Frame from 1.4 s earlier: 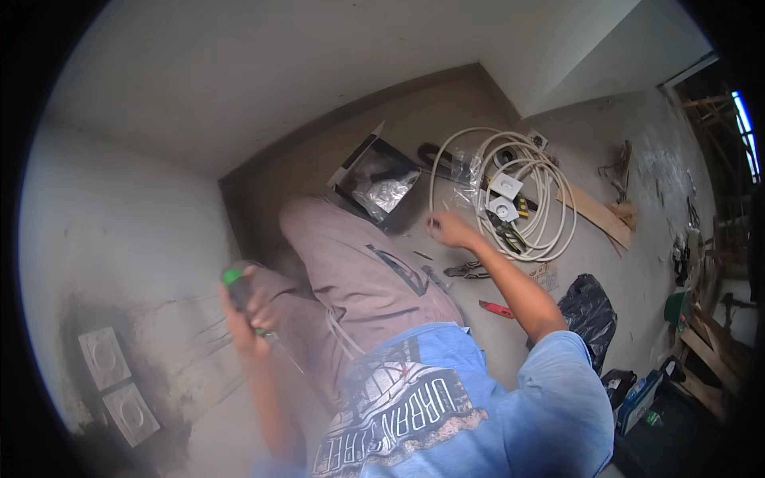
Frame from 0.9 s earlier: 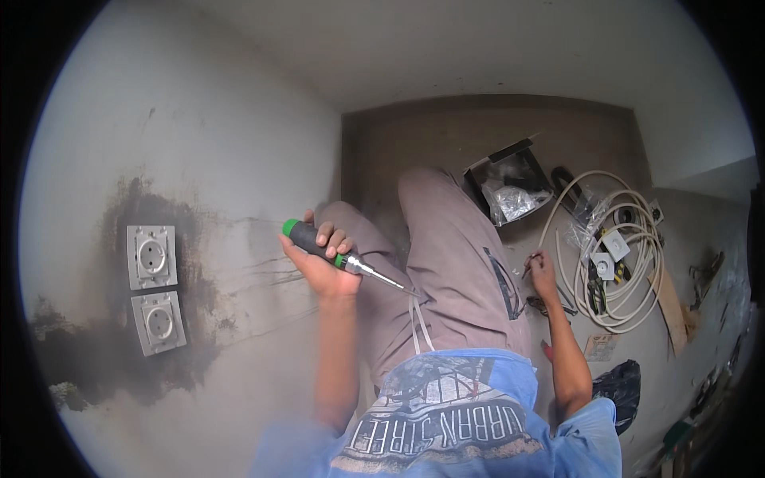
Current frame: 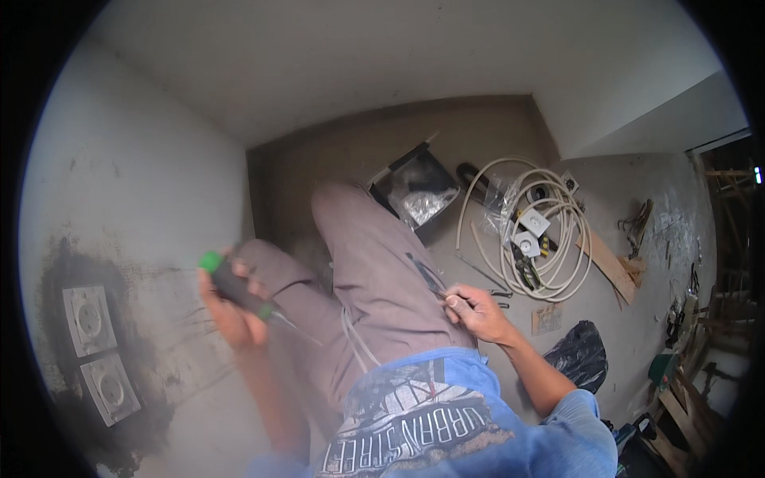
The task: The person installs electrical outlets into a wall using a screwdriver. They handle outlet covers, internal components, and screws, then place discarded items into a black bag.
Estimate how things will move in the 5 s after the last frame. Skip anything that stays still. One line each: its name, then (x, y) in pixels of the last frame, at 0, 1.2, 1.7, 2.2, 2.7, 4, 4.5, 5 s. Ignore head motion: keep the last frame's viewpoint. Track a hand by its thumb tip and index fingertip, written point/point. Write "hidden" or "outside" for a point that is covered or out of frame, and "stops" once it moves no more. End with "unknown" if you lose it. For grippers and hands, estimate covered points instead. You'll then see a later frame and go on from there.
green and black screwdriver: (241, 294) (321, 371) (328, 375) (307, 353) (322, 357) (299, 348) (310, 340) (323, 362)
green screwdriver end cap: (212, 262) (319, 345) (330, 344) (368, 353) (367, 350) (292, 271) (302, 320) (318, 330)
left hand: (197, 275)/(225, 254) (347, 364)/(345, 357) (358, 368)/(356, 360) (331, 354)/(319, 348) (346, 357)/(333, 351) (328, 344)/(313, 341) (325, 339)/(313, 317) (321, 340)/(340, 329)
right hand: (446, 307)/(440, 304) (333, 350)/(331, 326) (351, 351)/(328, 339) (371, 350)/(361, 336) (327, 328)/(321, 319) (308, 258)/(288, 252) (302, 327)/(292, 317) (330, 325)/(307, 321)

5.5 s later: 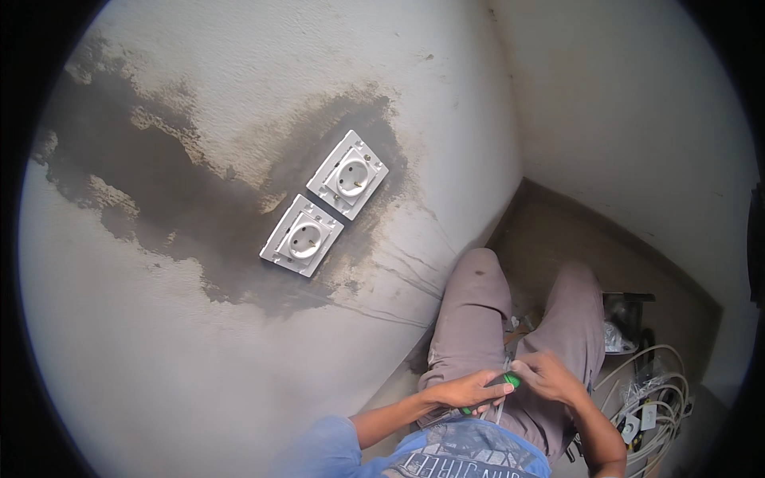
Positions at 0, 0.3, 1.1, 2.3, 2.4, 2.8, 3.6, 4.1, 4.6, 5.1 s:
green and black screwdriver: (490, 391) (493, 388) (486, 392) (443, 326) (443, 325) (450, 328) (462, 330) (496, 355) (457, 272) (457, 262)
green screwdriver end cap: (512, 380) (512, 379) (507, 383) (422, 298) (422, 298) (431, 298) (422, 312) (517, 405) (515, 326) (518, 319)
metal screwdriver bit: hidden hidden hidden (508, 374) (502, 375) (496, 380) (512, 348) (453, 269) (364, 208) (361, 204)
left hand: (513, 386)/(512, 391) (515, 393)/(511, 387) (512, 398)/(503, 398) (414, 295)/(436, 294) (413, 295)/(436, 294) (419, 295)/(444, 295) (405, 320)/(440, 302) (451, 279)/(469, 274) (362, 215)/(380, 191) (361, 211)/(377, 185)
right hand: (511, 369)/(518, 371) (513, 376)/(515, 370) (511, 376)/(521, 376) (511, 383)/(515, 357) (506, 385)/(511, 358) (504, 374)/(501, 366) (538, 353)/(509, 364) (488, 356)/(486, 315) (479, 316)/(477, 269) (484, 310)/(473, 257)

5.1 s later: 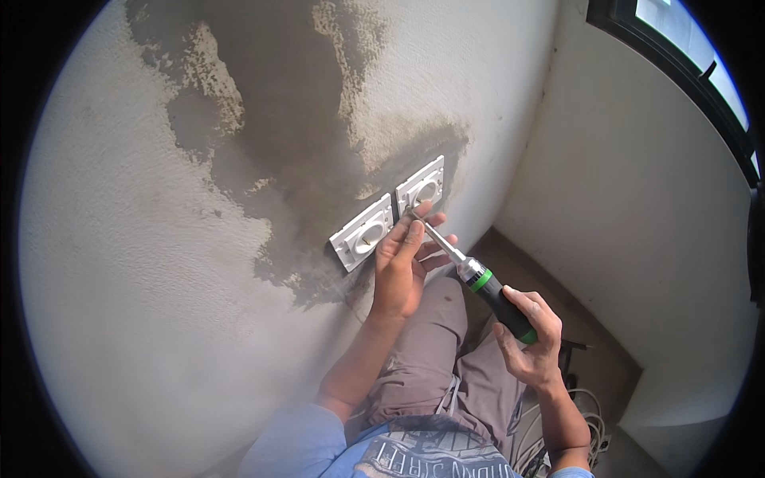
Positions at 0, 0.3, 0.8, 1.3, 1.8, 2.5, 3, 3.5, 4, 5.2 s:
green and black screwdriver: (489, 288) (494, 281) (498, 277) (499, 279) (498, 289) (510, 286) (502, 292) (501, 288) stops
green screwdriver end cap: (530, 336) (540, 330) (547, 328) (544, 332) (538, 341) hidden hidden (545, 342) (548, 342) hidden
metal screwdriver bit: (420, 219) (416, 215) (421, 217) (423, 214) (425, 219) (437, 226) (430, 226) (427, 224) (423, 221) (422, 218)
left hand: (415, 224)/(430, 206) (409, 217)/(425, 203) (410, 216)/(426, 201) (415, 216)/(430, 201) (420, 219)/(435, 205) (430, 230)/(440, 209) (426, 231)/(437, 211) (422, 228)/(433, 206) (458, 244)/(487, 247) (455, 219)/(460, 262)
right hand: (499, 327)/(507, 287) (508, 322)/(518, 281) (516, 317)/(522, 277) (515, 319)/(512, 278) (532, 292)/(510, 277) (529, 324)/(497, 299) (511, 331)/(502, 294) (512, 335)/(515, 282) (512, 336)/(509, 282) (510, 337)/(505, 291)

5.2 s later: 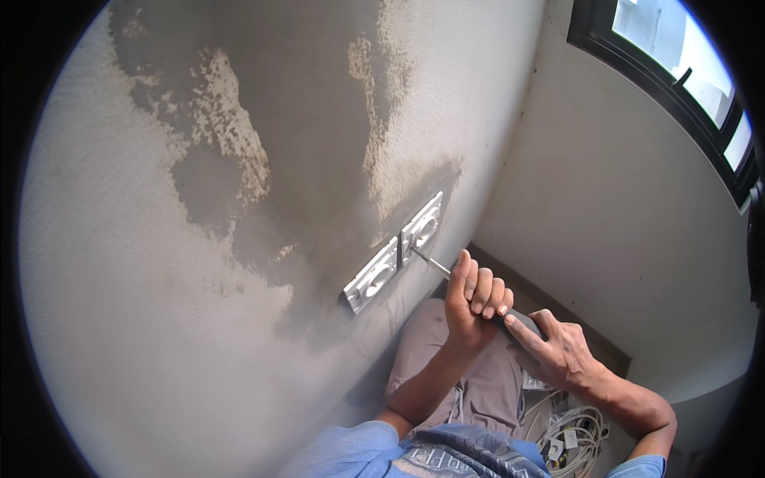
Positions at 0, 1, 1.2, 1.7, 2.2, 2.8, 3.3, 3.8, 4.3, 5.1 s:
left hand: (455, 253)/(463, 295) (451, 254)/(466, 293) (448, 247)/(462, 289) (457, 252)/(469, 291) (460, 260)/(470, 295) (464, 252)/(471, 290) (457, 257)/(466, 294) (410, 253)/(431, 234) (402, 255)/(436, 236) (406, 252)/(442, 232)
right hand: (514, 356)/(508, 317) (543, 310)/(517, 309) (522, 344)/(519, 302) (542, 313)/(514, 314) (535, 331)/(515, 318) (536, 321)/(517, 311) (519, 357)/(516, 320) (525, 340)/(529, 309) (515, 348)/(507, 308) (528, 333)/(512, 301)

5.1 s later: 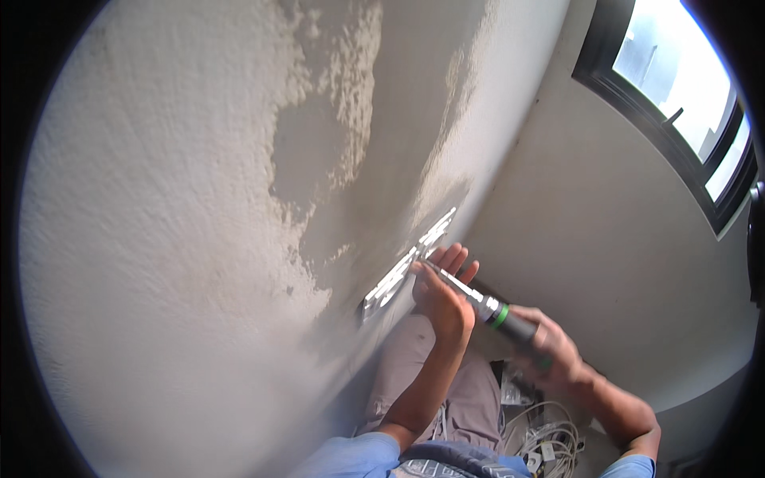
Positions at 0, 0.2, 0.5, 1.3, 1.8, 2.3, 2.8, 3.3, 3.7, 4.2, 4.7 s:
left hand: (409, 261)/(440, 244) (405, 261)/(435, 244) (407, 264)/(437, 250) (400, 267)/(427, 255) (399, 269)/(420, 253) (404, 264)/(422, 252) (404, 267)/(427, 253) (407, 262)/(428, 249) (398, 265)/(421, 249) (402, 262)/(423, 248) (409, 265)/(428, 249)
right hand: (527, 342)/(508, 312) (534, 339)/(512, 311) (509, 361)/(512, 315) (519, 345)/(505, 308) (520, 360)/(515, 322) (519, 357)/(523, 313) (529, 331)/(496, 323) (523, 337)/(502, 321) (514, 360)/(520, 319) (524, 347)/(514, 312) (535, 319)/(500, 314)

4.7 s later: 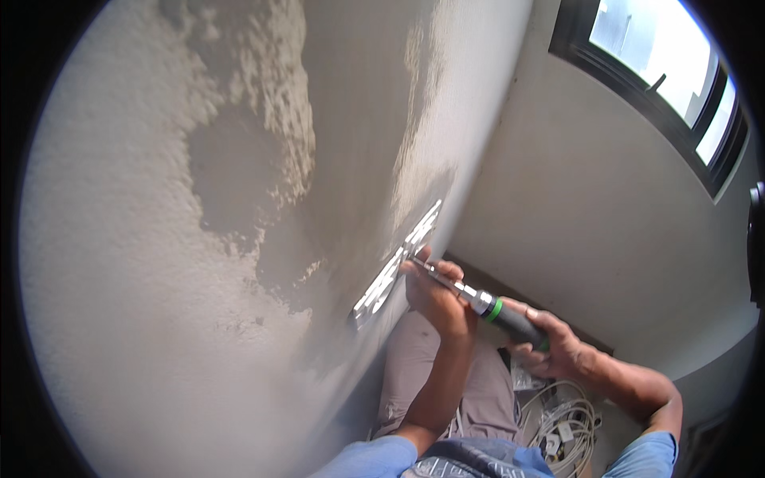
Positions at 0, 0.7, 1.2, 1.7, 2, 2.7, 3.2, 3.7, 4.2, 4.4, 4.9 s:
green screwdriver end cap: (544, 344) (544, 341) (547, 334) (551, 327) (552, 333) (554, 347) (551, 347) (547, 347) (557, 348) (544, 354) hidden
left hand: (396, 266)/(414, 247) (395, 267)/(415, 247) (387, 264)/(406, 245) (381, 269)/(407, 249) (389, 271)/(414, 251) (449, 274)/(470, 297) (456, 259)/(471, 293) (456, 276)/(484, 296) (504, 319)/(495, 287) (502, 299)/(478, 301) (487, 301)/(484, 271)
right hand: (533, 307)/(496, 304) (525, 318)/(500, 296) (516, 341)/(515, 302) (526, 324)/(513, 308) (512, 354)/(502, 320) (522, 342)/(525, 316) (518, 348)/(521, 311) (529, 321)/(521, 301) (524, 348)/(525, 310) (539, 323)/(516, 319) (522, 339)/(519, 304)

